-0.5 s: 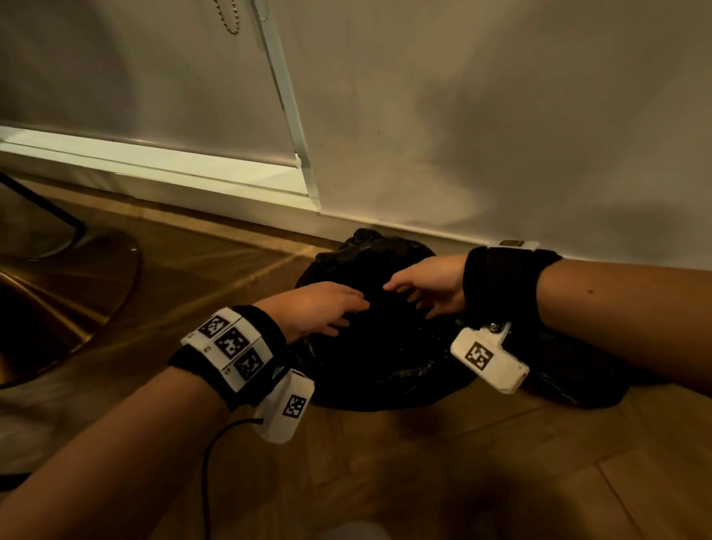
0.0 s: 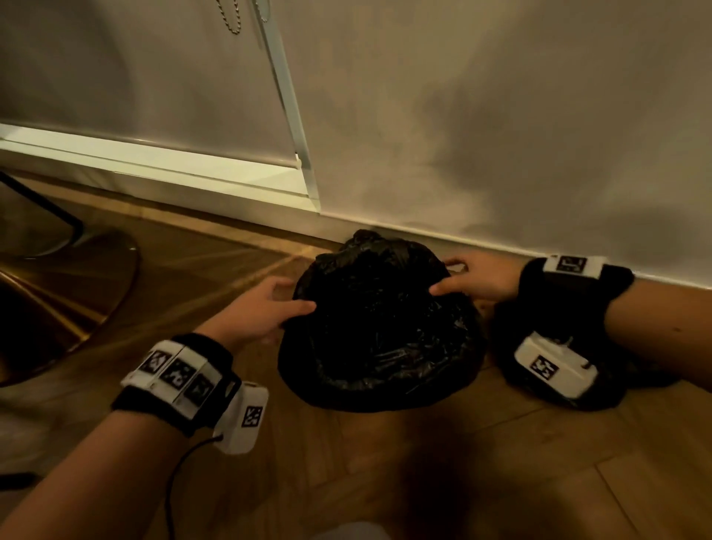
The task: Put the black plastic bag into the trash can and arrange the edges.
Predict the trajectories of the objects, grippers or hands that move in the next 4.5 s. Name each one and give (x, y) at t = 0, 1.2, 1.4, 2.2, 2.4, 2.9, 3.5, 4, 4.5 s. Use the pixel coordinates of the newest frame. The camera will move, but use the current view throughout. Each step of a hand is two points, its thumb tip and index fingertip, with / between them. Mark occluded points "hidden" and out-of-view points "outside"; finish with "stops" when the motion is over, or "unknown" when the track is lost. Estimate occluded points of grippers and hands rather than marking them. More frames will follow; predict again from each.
black plastic bag: (379, 323) (390, 397) (398, 402) (404, 394) (397, 390) (394, 396) (397, 401) (395, 401) (405, 410)
left hand: (313, 304)/(301, 283) (382, 298)/(359, 328) (362, 301)/(366, 314) (363, 295)/(365, 302) (370, 298)/(361, 267) (364, 288)/(366, 315) (353, 297)/(350, 323) (349, 302)/(349, 320) (333, 322)/(350, 337)
right hand: (431, 288)/(437, 267) (367, 254)/(368, 271) (368, 281)/(366, 268) (381, 290)/(393, 301) (375, 286)/(383, 297) (385, 278)/(386, 291) (408, 290)/(408, 320) (419, 308)/(415, 321) (412, 304)/(416, 318)

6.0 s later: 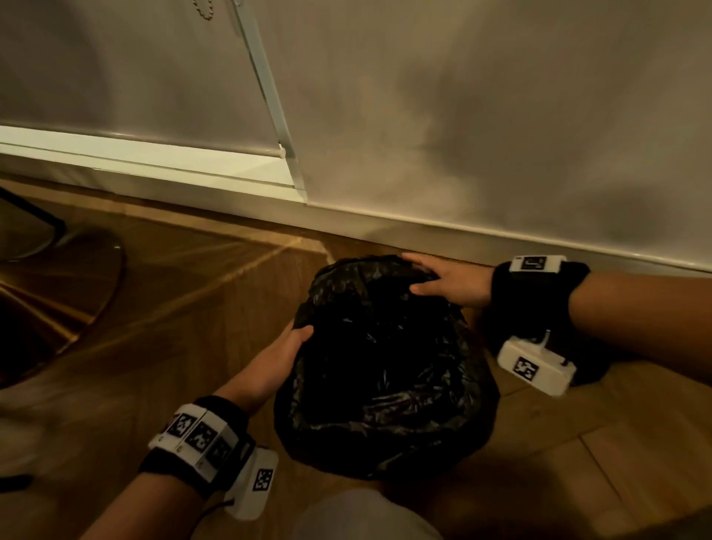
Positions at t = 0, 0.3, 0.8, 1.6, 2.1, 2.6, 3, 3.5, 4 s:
black plastic bag: (385, 370) (396, 390) (394, 389) (303, 251) (190, 233) (166, 210) (171, 206) (167, 205) (161, 204)
beige trash can: hidden hidden hidden (341, 351) (210, 313) (183, 275) (190, 266) (186, 268) (183, 266)
left hand: (311, 322)/(318, 308) (330, 338)/(332, 319) (317, 387)/(305, 399) (201, 236)/(213, 252) (115, 224)/(133, 225) (107, 200)/(115, 195) (113, 198)/(118, 195) stops
right hand: (408, 292)/(406, 258) (430, 325)/(427, 328) (456, 344)/(458, 355) (368, 197)/(375, 207) (243, 197)/(247, 203) (204, 179)/(211, 187) (209, 178)/(218, 183) (200, 188)/(212, 187) (201, 187)/(211, 193)

